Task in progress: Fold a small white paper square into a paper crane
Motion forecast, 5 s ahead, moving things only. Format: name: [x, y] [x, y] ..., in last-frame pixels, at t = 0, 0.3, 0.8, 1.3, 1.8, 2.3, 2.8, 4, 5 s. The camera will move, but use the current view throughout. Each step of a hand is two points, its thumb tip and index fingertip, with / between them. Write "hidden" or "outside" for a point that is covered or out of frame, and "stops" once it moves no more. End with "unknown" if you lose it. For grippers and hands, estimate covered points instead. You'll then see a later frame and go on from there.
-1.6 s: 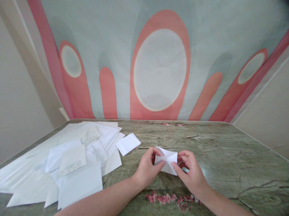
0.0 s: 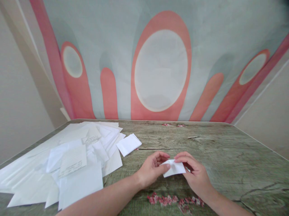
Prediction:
small white origami paper: [174, 168] [169, 164] [168, 163] [167, 161] [167, 160] [166, 160] [162, 161] [167, 159] [169, 162]
left hand: [172, 168]/[170, 159] [170, 166]/[168, 160] [171, 165]/[169, 161] [166, 159]/[165, 159] [164, 156]/[162, 157] [165, 157]/[164, 158] [169, 162]/[167, 161] [165, 162]/[167, 155] [168, 163]/[166, 163]
right hand: [180, 166]/[175, 164] [180, 160]/[176, 156] [173, 165]/[173, 159] [176, 162]/[175, 159] [174, 164]/[171, 165] [173, 165]/[168, 161] [171, 169]/[167, 167] [174, 162]/[171, 163] [173, 166]/[170, 167]

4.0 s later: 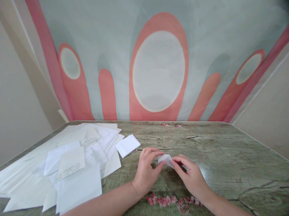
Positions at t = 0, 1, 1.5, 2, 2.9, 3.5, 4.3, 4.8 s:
small white origami paper: [166, 159] [167, 162] [168, 164] [168, 164] [166, 163] stops
left hand: [164, 162]/[165, 155] [167, 164]/[165, 164] [166, 163]/[166, 164] [167, 163]/[166, 165] [166, 163]/[166, 164] [164, 166]/[164, 155] [165, 168]/[169, 157] [166, 168]/[168, 156]

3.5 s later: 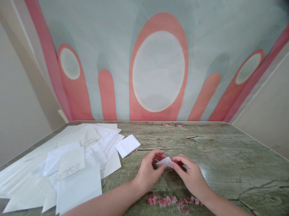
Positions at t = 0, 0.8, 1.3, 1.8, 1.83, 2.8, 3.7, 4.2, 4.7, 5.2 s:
left hand: [164, 166]/[164, 155] [165, 168]/[169, 157] [166, 168]/[168, 156] [167, 168]/[169, 157] [167, 168]/[169, 157] [165, 166]/[168, 154] [164, 161]/[170, 154] [164, 164]/[168, 160] [164, 162]/[163, 162] [164, 161]/[164, 163]
right hand: [172, 163]/[170, 164] [172, 163]/[169, 163] [173, 160]/[169, 160] [172, 161]/[171, 161] [172, 162]/[171, 161] [174, 162]/[168, 156] [173, 164]/[168, 156] [173, 167]/[169, 161] [174, 163]/[172, 162] [174, 164]/[173, 164]

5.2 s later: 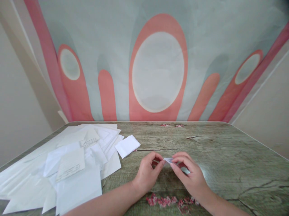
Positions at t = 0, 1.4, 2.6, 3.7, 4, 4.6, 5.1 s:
left hand: [164, 161]/[164, 163] [165, 161]/[166, 165] [164, 161]/[165, 158] [167, 171]/[165, 160] [166, 168]/[163, 159] [163, 163]/[163, 160] [161, 158]/[160, 156]

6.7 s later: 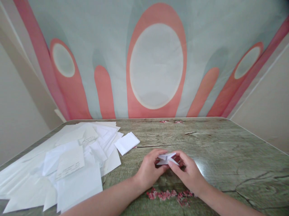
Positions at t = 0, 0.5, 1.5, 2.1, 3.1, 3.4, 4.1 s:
left hand: [168, 167]/[169, 154] [167, 162]/[165, 151] [160, 164]/[166, 156] [159, 161]/[165, 157] [165, 157]/[157, 140] [165, 156]/[156, 141] [168, 159]/[158, 145]
right hand: [170, 162]/[170, 158] [172, 160]/[168, 154] [169, 169]/[168, 157] [177, 160]/[169, 154] [180, 160]/[169, 155] [174, 161]/[168, 156] [172, 160]/[169, 156]

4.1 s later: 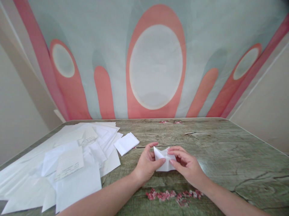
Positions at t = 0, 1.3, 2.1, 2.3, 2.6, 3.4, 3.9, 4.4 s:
right hand: [172, 161]/[168, 156] [171, 160]/[168, 158] [171, 160]/[168, 158] [171, 161]/[168, 159] [171, 160]/[168, 159] [170, 163]/[166, 162] [169, 163]/[164, 161] [169, 160]/[166, 163]

